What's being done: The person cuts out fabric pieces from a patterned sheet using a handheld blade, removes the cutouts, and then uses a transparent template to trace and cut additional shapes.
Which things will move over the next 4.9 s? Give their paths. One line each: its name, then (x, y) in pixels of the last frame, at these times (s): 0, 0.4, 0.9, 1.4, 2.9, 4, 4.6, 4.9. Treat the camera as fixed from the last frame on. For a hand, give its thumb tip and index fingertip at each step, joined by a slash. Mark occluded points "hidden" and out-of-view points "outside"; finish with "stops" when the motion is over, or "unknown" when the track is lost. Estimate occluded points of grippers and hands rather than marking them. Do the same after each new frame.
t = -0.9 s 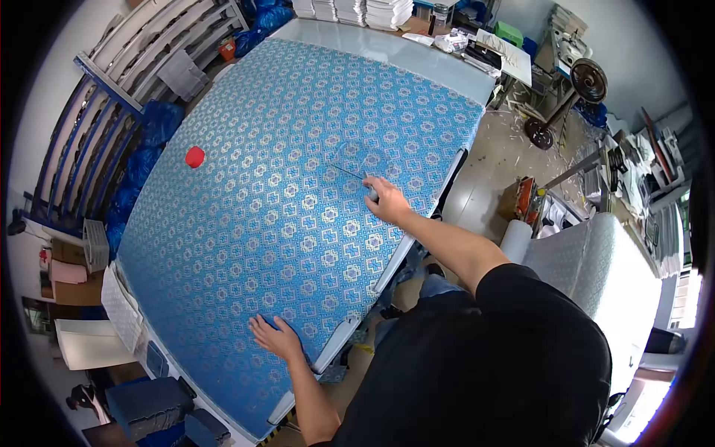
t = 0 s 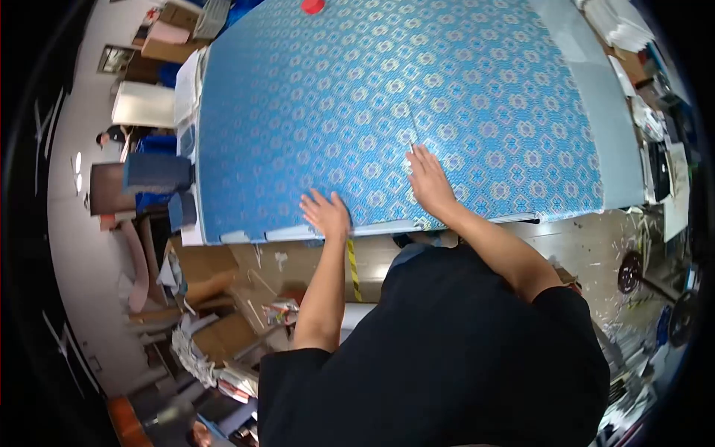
silver utility knife: (413, 151) (413, 148) (398, 164) (373, 179) (422, 170) stops
round transparent template: (416, 136) (415, 138) (398, 151) (361, 172) (368, 171) stops
left hand: (333, 194)/(310, 191) (352, 209)/(330, 198) (348, 214)/(328, 197) (327, 202)/(312, 186) (193, 284)/(207, 311) (353, 206)/(344, 185) unknown
right hand: (410, 175)/(408, 152) (410, 175)/(408, 154) (394, 190)/(395, 172) (369, 207)/(369, 190) (398, 198)/(409, 184) stops

